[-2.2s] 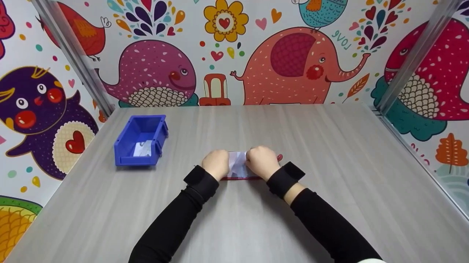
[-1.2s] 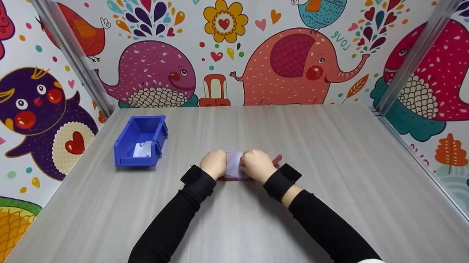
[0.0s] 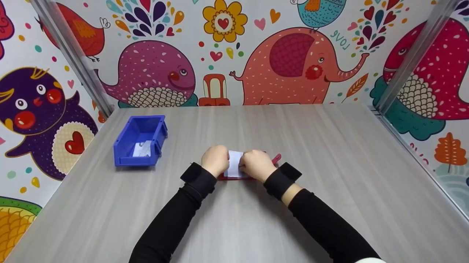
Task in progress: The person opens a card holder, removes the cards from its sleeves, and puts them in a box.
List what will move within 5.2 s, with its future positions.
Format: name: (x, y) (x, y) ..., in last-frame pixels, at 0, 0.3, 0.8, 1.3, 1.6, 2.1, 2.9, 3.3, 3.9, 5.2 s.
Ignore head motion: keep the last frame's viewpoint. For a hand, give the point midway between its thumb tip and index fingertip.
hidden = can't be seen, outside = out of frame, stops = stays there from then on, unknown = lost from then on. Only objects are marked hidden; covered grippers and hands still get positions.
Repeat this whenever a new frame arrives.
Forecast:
left hand: (225, 165) (224, 165) (225, 165) (224, 166) (225, 165) (225, 165) (225, 165) (225, 165) (225, 166) (242, 168)
right hand: (242, 172) (242, 172) (241, 172) (245, 168) (256, 164) (263, 164) (263, 166) stops

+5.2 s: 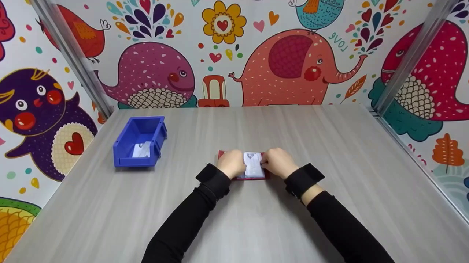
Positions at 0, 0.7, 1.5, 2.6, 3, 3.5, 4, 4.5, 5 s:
white printed card: (253, 164) (253, 164) (252, 164) (241, 162) (235, 159) (215, 144) (193, 132) (170, 126) (150, 122)
left hand: (241, 169) (242, 169) (242, 169) (228, 167) (222, 164) (200, 151) (176, 139) (156, 137) (138, 134)

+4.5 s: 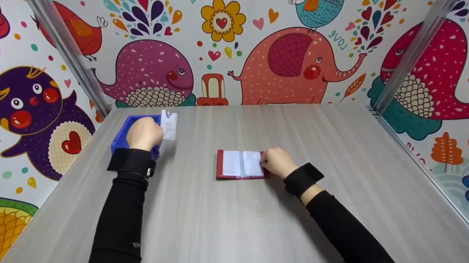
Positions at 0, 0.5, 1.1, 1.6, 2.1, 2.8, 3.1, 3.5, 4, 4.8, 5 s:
white printed card: (169, 125) (148, 120) (137, 128) (138, 130) (141, 149) stops
left hand: (155, 136) (136, 133) (128, 138) (128, 139) (130, 140) (140, 135) (155, 138) (175, 140) (200, 149) (221, 163) (221, 166)

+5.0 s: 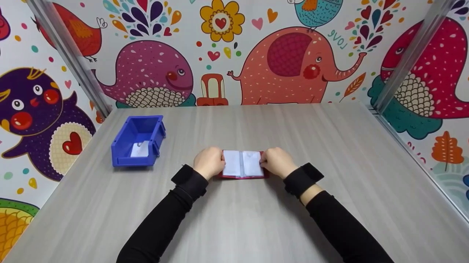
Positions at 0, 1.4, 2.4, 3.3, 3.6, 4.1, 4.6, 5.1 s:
right hand: (261, 167) (262, 165) (260, 160) (258, 161) (258, 162) (253, 165) (249, 165) (246, 166)

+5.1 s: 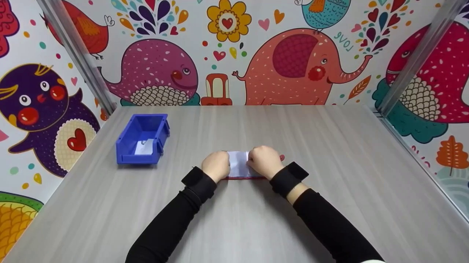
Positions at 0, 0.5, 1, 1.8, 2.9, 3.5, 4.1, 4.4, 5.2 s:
right hand: (250, 166) (245, 169) (244, 171) (243, 171) (253, 165) (265, 164) stops

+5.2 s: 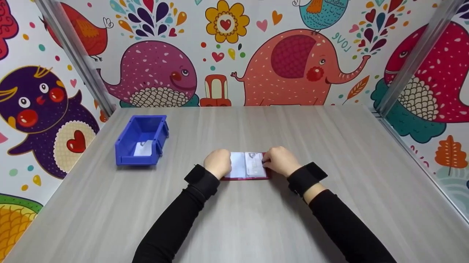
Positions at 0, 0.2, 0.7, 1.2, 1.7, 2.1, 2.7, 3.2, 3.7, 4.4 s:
white printed card: (254, 164) (254, 164) (254, 164) (254, 164) (254, 165) (254, 164) (253, 164) (247, 163) (239, 161) (210, 141)
left hand: (226, 167) (226, 167) (230, 167) (240, 168) (243, 170) (245, 170) (243, 170) (235, 169) (226, 165) (195, 149)

